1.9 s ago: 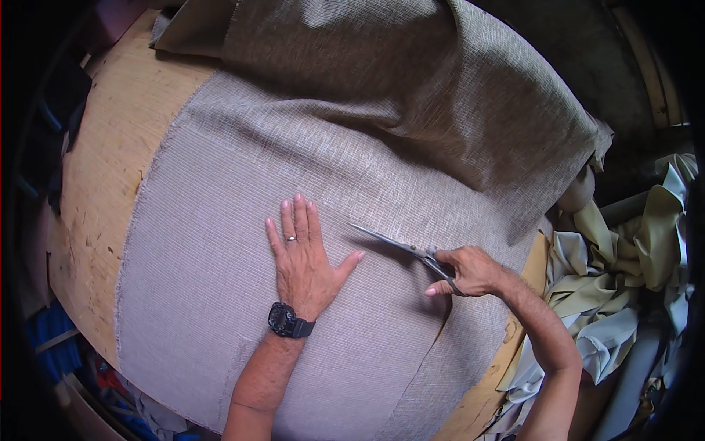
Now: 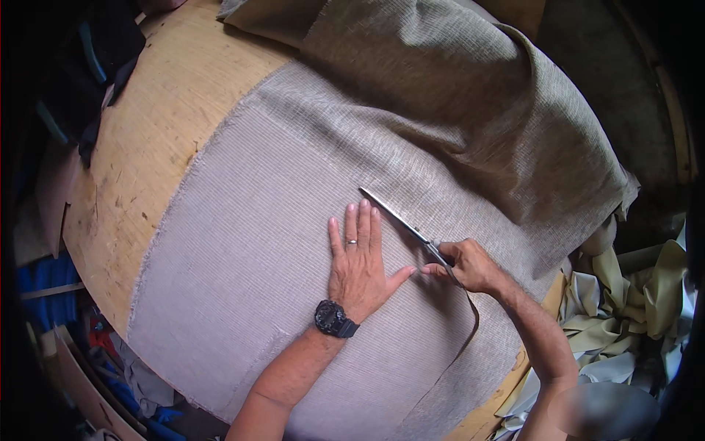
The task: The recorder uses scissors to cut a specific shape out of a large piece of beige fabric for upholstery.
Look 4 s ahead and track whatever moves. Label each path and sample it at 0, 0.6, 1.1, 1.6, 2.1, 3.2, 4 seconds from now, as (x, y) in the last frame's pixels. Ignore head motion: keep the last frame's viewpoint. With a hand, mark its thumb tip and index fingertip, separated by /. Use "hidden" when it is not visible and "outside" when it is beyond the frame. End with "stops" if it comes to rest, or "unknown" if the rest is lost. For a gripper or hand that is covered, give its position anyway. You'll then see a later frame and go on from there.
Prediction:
metal scissors: (423, 239) (424, 243) (424, 242) (411, 230) (397, 212) (368, 187) (335, 160)
left hand: (411, 270)/(373, 211) (313, 192)/(279, 148) (259, 130)/(241, 112) (244, 119)/(235, 109) (245, 120)/(234, 105) stops
right hand: (426, 274)/(447, 273) (422, 273)/(448, 268) (424, 277)/(448, 269) (411, 266)/(443, 266) (396, 245)/(430, 249) (364, 217)/(398, 227) (331, 190)/(368, 201)

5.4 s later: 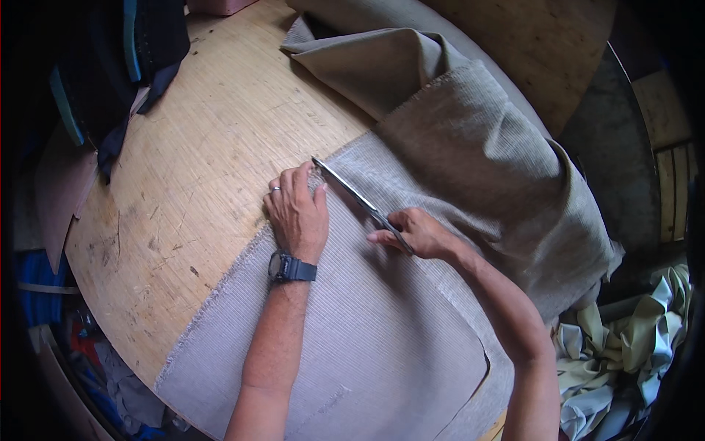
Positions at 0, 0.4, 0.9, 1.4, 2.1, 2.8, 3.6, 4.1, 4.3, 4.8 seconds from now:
metal scissors: (369, 207) (383, 357) outside outside outside outside outside outside outside outside
large beige fabric sheet: (485, 165) (485, 165) (485, 165) (503, 307) (528, 293) stops
left hand: (320, 187)/(308, 166) (316, 196)/(305, 169) (305, 432)/(301, 415) (319, 436)/(315, 422) outside outside stops
right hand: (369, 238)/(394, 245) (373, 389)/(383, 385) outside outside outside outside outside/(439, 437) outside/(445, 440) outside outside

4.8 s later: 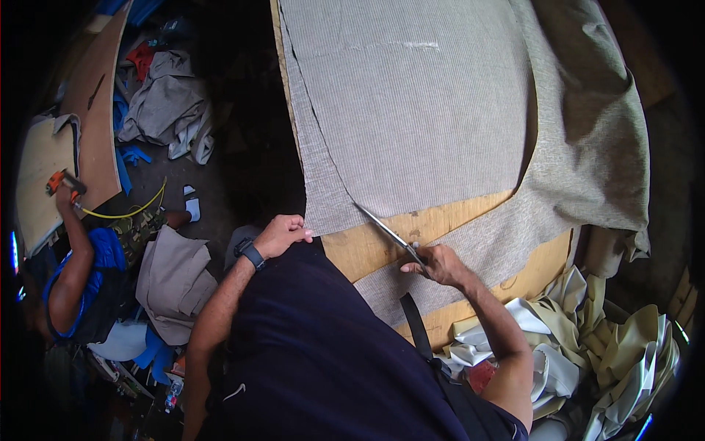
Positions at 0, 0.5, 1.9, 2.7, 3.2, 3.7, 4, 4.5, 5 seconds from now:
metal scissors: (401, 241) (379, 235) (351, 197) (336, 162) (329, 145) (322, 130) (318, 119) (311, 101) (307, 89)
narrow beige fabric strip: (324, 193) (325, 193) (319, 189) (314, 179) (312, 181) (308, 177) (308, 178) (306, 177) (302, 173)
left hand: (310, 231)/(305, 236) (311, 231)/(306, 236) (307, 230)/(303, 234) (304, 230)/(300, 233) (302, 228)/(298, 231) (300, 228)/(294, 232) (300, 228)/(296, 231) (299, 229)/(295, 232) (294, 228)/(290, 230)
right hand: (403, 271)/(421, 265) (380, 267)/(402, 270) (345, 223)/(362, 239) (331, 190)/(348, 209) (323, 170)/(340, 189) (315, 152)/(333, 174) (311, 138)/(333, 163) (303, 116)/(324, 143) (299, 105)/(321, 126)

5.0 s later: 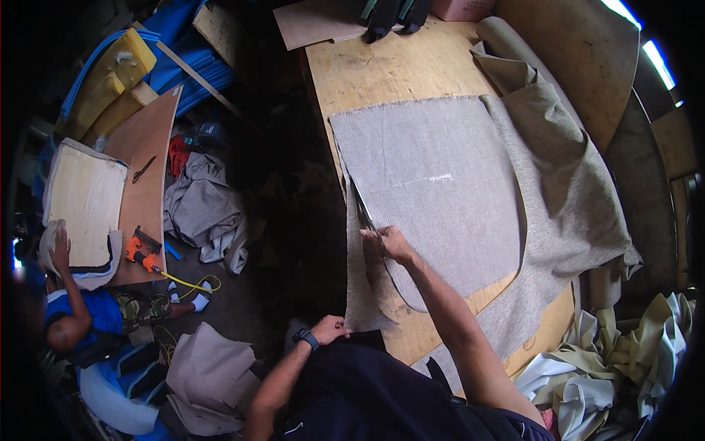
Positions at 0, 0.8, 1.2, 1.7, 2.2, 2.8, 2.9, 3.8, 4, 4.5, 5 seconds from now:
metal scissors: (367, 218) (360, 211) (363, 212) (361, 199) (357, 186) (349, 169) (348, 165) (339, 144) (339, 144) (334, 144) (328, 151)
narrow beige fabric strip: (361, 284) (345, 192) (345, 192) (349, 205) (346, 203) (342, 199) (341, 200) (339, 200) (337, 198) (334, 197) (272, 244)
left hand: (349, 330)/(344, 333) (312, 243)/(311, 228) (344, 204)/(339, 190) (348, 217)/(342, 221) (343, 219)/(339, 222) (341, 221)/(337, 224) (341, 222)/(337, 224) (337, 225)/(336, 225) (336, 224)/(336, 225) (334, 223)/(333, 226) (275, 251)/(275, 255)
right hand: (363, 231)/(377, 247) (369, 233)/(383, 248) (367, 237)/(380, 253) (361, 227)/(371, 245) (356, 215)/(367, 235) (348, 197)/(359, 220) (347, 192)/(358, 214) (338, 166)/(350, 188) (338, 166)/(350, 187) (340, 165)/(353, 182) (336, 161)/(352, 181)

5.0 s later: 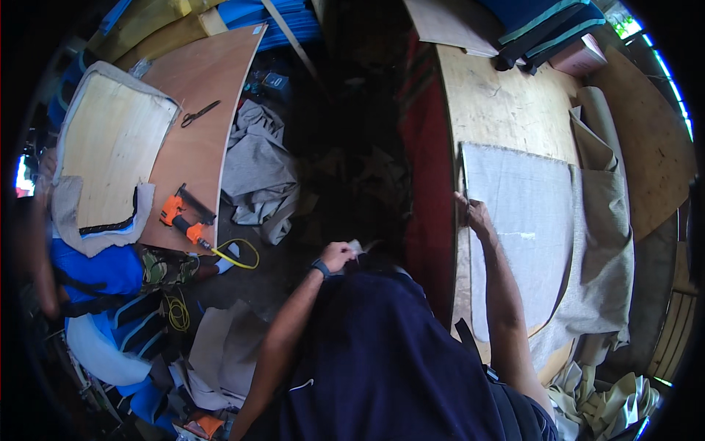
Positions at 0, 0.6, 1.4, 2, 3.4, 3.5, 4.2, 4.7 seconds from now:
metal scissors: (466, 190) (494, 347) (500, 378) (500, 378) hidden hidden hidden hidden
fabric template with white mark: (520, 235) (520, 235) (520, 235) (523, 237) (506, 387) (499, 391) (500, 379) (500, 379)
plain beige fabric panel: hidden hidden hidden hidden (525, 247) (513, 242) (521, 246) (537, 257)
left hand: (355, 253)/(352, 256) (287, 318)/(285, 322) (459, 144)/(459, 137) (467, 146)/(461, 140) (489, 212)/(489, 207) (475, 175)/(475, 170) (469, 137)/(466, 133) (505, 98)/(507, 98)
right hand: (458, 193)/(463, 215) (483, 344)/(474, 353) (474, 371)/(477, 375) (469, 319)/(467, 323) (511, 408)/(508, 415) (491, 420)/(488, 430) (482, 332)/(482, 338) (491, 376)/(489, 363)

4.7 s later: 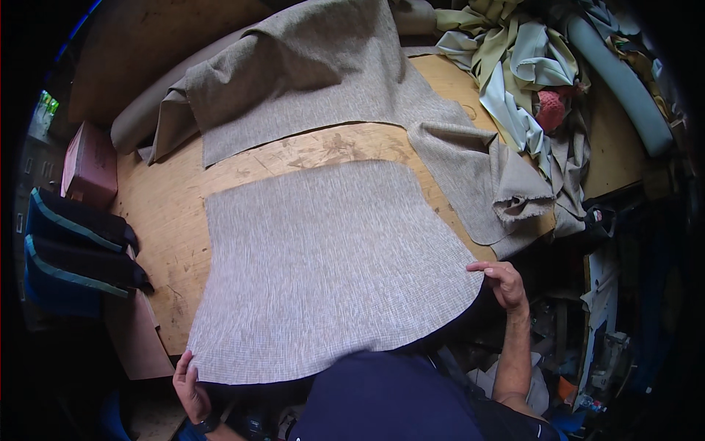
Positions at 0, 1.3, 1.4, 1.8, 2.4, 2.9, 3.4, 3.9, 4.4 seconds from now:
plain beige fabric panel: (331, 270) (313, 224) (310, 224) (313, 223) (324, 226) (322, 230) (322, 227) (316, 230) (315, 226)
left hand: (195, 367)/(189, 349) (216, 222)/(214, 225) (214, 220)/(213, 225) (214, 221)/(210, 226) (207, 228)/(206, 233) (206, 245)/(206, 252) (206, 247)/(205, 252) (209, 243)/(208, 248) (211, 229)/(210, 233)
right hand: (487, 269)/(471, 266) (421, 184)/(423, 185) (422, 183)/(423, 185) (419, 183)/(422, 186) (419, 197)/(424, 205) (425, 224)/(431, 231) (423, 221)/(428, 229) (426, 222)/(432, 226) (429, 203)/(433, 207)

